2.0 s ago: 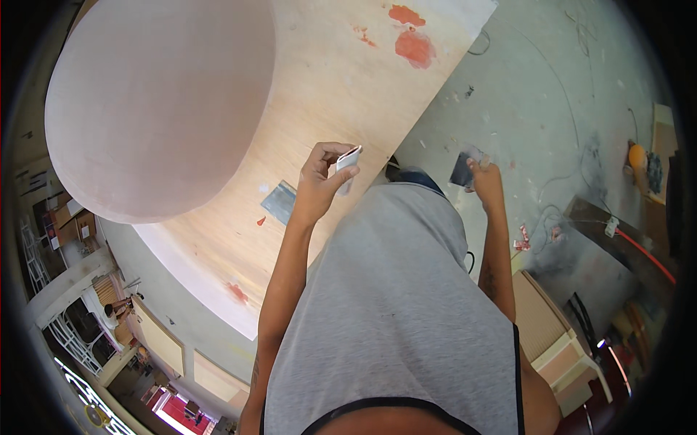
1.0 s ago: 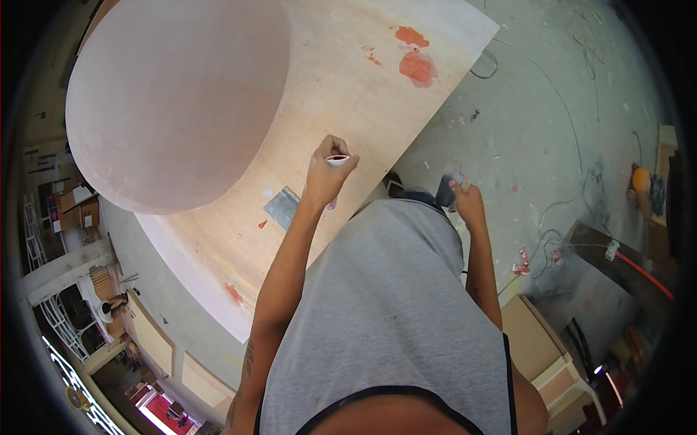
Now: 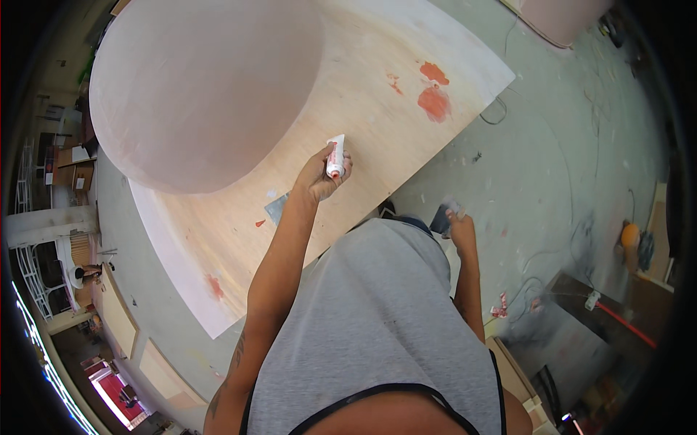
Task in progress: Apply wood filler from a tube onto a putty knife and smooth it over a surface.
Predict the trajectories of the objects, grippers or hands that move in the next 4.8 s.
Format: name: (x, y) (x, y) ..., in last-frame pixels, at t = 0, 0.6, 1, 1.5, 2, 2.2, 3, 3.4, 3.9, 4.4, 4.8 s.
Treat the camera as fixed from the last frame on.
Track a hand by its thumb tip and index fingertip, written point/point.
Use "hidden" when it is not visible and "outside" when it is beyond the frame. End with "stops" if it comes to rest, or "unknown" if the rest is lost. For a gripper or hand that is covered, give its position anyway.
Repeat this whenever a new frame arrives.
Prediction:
white filler tube with red print: (335, 157) (352, 159) (365, 144) (367, 157) (360, 164) (351, 166) (330, 190) (331, 196) (336, 200) (339, 207) (330, 207)
wide putty knife with wooden grip: (444, 219) (446, 216) (448, 215) (440, 212) (439, 209) (438, 203) (418, 165) (403, 148) (405, 165) (376, 174) (366, 175)
left hand: (330, 142)/(345, 149) (351, 163)/(352, 151) (370, 159)/(369, 139) (375, 159)/(370, 149) (356, 149)/(360, 153) (344, 147)/(356, 157) (327, 193)/(333, 176) (320, 199)/(323, 187) (322, 191)/(333, 177) (320, 187)/(340, 184) (335, 189)/(329, 187)
right hand: (449, 210)/(447, 219) (450, 212)/(451, 213) (453, 211)/(456, 209) (442, 210)/(445, 209) (443, 207)/(447, 205) (440, 202)/(444, 202) (424, 164)/(423, 155) (412, 153)/(411, 145) (407, 158)/(403, 147) (380, 186)/(380, 182) (385, 184)/(374, 186)

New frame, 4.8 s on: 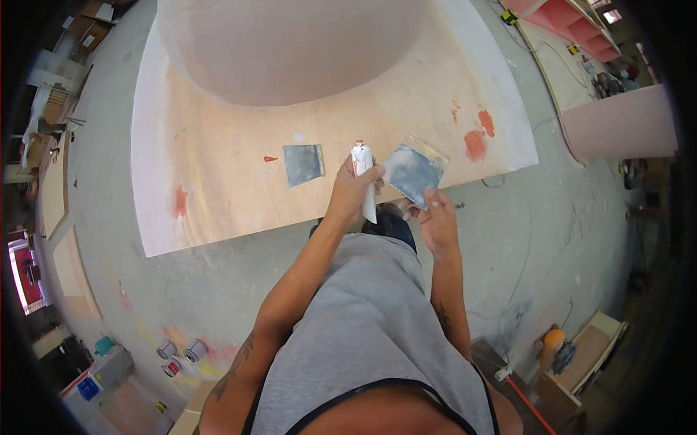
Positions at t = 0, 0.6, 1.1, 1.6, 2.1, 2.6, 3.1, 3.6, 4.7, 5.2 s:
white filler tube with red print: (365, 181) (390, 137) (387, 137) (387, 132) (389, 130) (388, 130) (387, 133) (391, 130) (393, 141) (393, 144)
wide putty knife with wooden grip: (415, 171) (435, 124) (432, 121) (450, 105) (454, 98) (449, 107) (449, 108) (463, 108) (454, 121) (451, 128)
left hand: (381, 167)/(373, 162) (403, 124)/(393, 118) (390, 111)/(392, 115) (367, 94)/(395, 111) (372, 94)/(396, 109) (366, 90)/(389, 105) (373, 94)/(390, 112) (380, 91)/(393, 111) (381, 102)/(397, 120) (381, 103)/(397, 122)
right hand: (428, 187)/(415, 183) (416, 160)/(415, 151) (410, 120)/(405, 131) (406, 101)/(400, 118) (409, 91)/(403, 111) (394, 102)/(392, 123) (400, 104)/(397, 117) (412, 107)/(408, 120) (410, 112)/(406, 125) (407, 124)/(404, 132)

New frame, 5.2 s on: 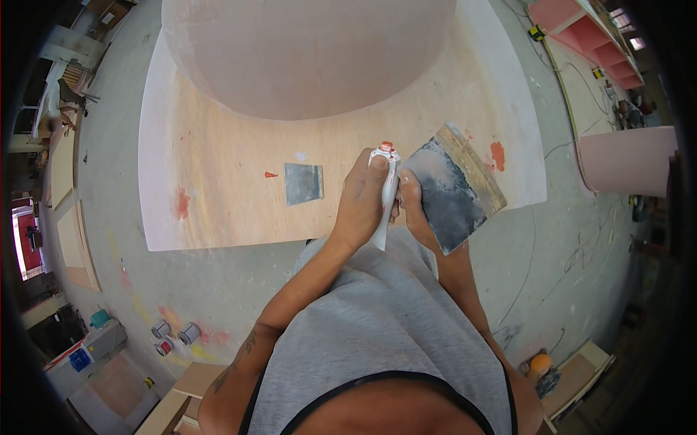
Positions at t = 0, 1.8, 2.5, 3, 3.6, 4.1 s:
white filler tube with red print: (387, 196) (390, 191) (389, 187) (388, 188) (385, 186) (378, 174)
wide putty knife with wooden grip: (451, 187) (472, 176) (460, 179) (449, 191) (443, 189) (428, 196)
left hand: (378, 153)/(396, 168) (367, 138)/(404, 167) (373, 140)/(398, 156) (374, 142)/(393, 160) (371, 143)/(391, 161) (360, 139)/(383, 152)
right hand: (404, 177)/(400, 183) (408, 168)/(403, 187) (401, 173)/(398, 183) (400, 181)/(397, 193) (395, 184)/(393, 194) (387, 192)/(388, 189)

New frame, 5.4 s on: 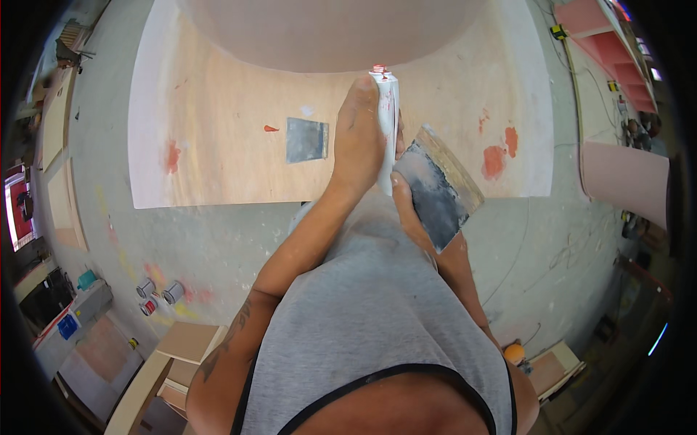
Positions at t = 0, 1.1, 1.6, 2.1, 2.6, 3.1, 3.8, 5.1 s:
white filler tube with red print: (387, 126) (360, 85) (365, 85) (377, 113) (409, 154) (403, 109) (406, 143) (420, 138)
wide putty knife with wooden grip: (438, 187) (471, 167) (468, 164) (505, 162) (469, 113) (473, 93) (501, 100) (504, 124)
left hand: (358, 72)/(399, 103) (302, 39)/(369, 45) (307, 41)/(374, 47) (362, 70)/(391, 82) (421, 127)/(436, 140) (409, 114)/(413, 120) (409, 103)/(420, 118) (421, 121)/(416, 136)
right hand: (397, 180)/(398, 174) (402, 166)/(402, 166) (406, 158)/(401, 150) (447, 145)/(432, 155) (424, 107)/(427, 108) (438, 83)/(431, 94) (457, 92)/(446, 108) (460, 116)/(444, 135)

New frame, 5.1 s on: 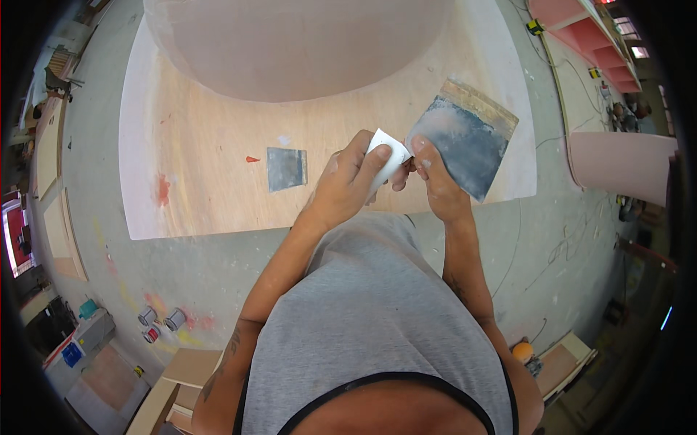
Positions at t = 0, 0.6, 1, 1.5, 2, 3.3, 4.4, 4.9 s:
white filler tube with red print: (386, 161) (389, 169) (394, 172) (381, 174) (392, 168) (385, 185) (393, 174) (392, 181)
wide putty knife with wooden grip: (465, 138) (464, 143) (458, 150) (496, 151) (482, 137) (448, 160) (468, 148) (460, 163)
left hand: (384, 145)/(382, 159) (388, 148)/(393, 162) (390, 155)/(390, 168) (371, 126)/(389, 150) (387, 138)/(393, 155) (376, 145)/(392, 157) (380, 137)/(390, 153) (383, 145)/(387, 162)
right hand: (419, 136)/(406, 156) (417, 149)/(414, 170) (426, 155)/(424, 181) (454, 137)/(435, 148) (434, 137)/(428, 149) (405, 145)/(396, 161) (423, 133)/(413, 151) (416, 147)/(405, 153)

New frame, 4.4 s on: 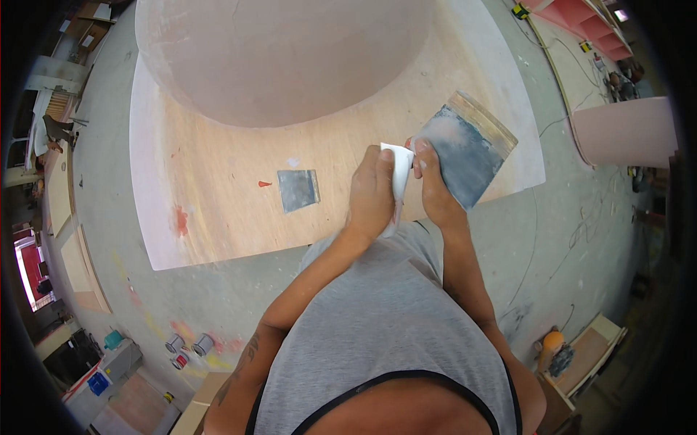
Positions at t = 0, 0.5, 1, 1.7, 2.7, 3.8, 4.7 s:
white filler tube with red print: (399, 183) (399, 190) (395, 190) (353, 173) (359, 168) (343, 163) (348, 160)
wide putty knife with wooden grip: (465, 148) (460, 163) (452, 178) (454, 179) (424, 187) (457, 191) (418, 183)
left hand: (381, 149)/(394, 163) (385, 156)/(392, 172) (381, 151)/(389, 163) (336, 137)/(354, 147) (328, 132)/(354, 142) (309, 135)/(331, 139) (316, 133)/(340, 140)
right hand: (421, 140)/(414, 158) (416, 154)/(407, 161) (417, 166)/(406, 163) (415, 177)/(401, 184) (391, 193)/(390, 197) (416, 194)/(408, 195) (382, 189)/(385, 196)

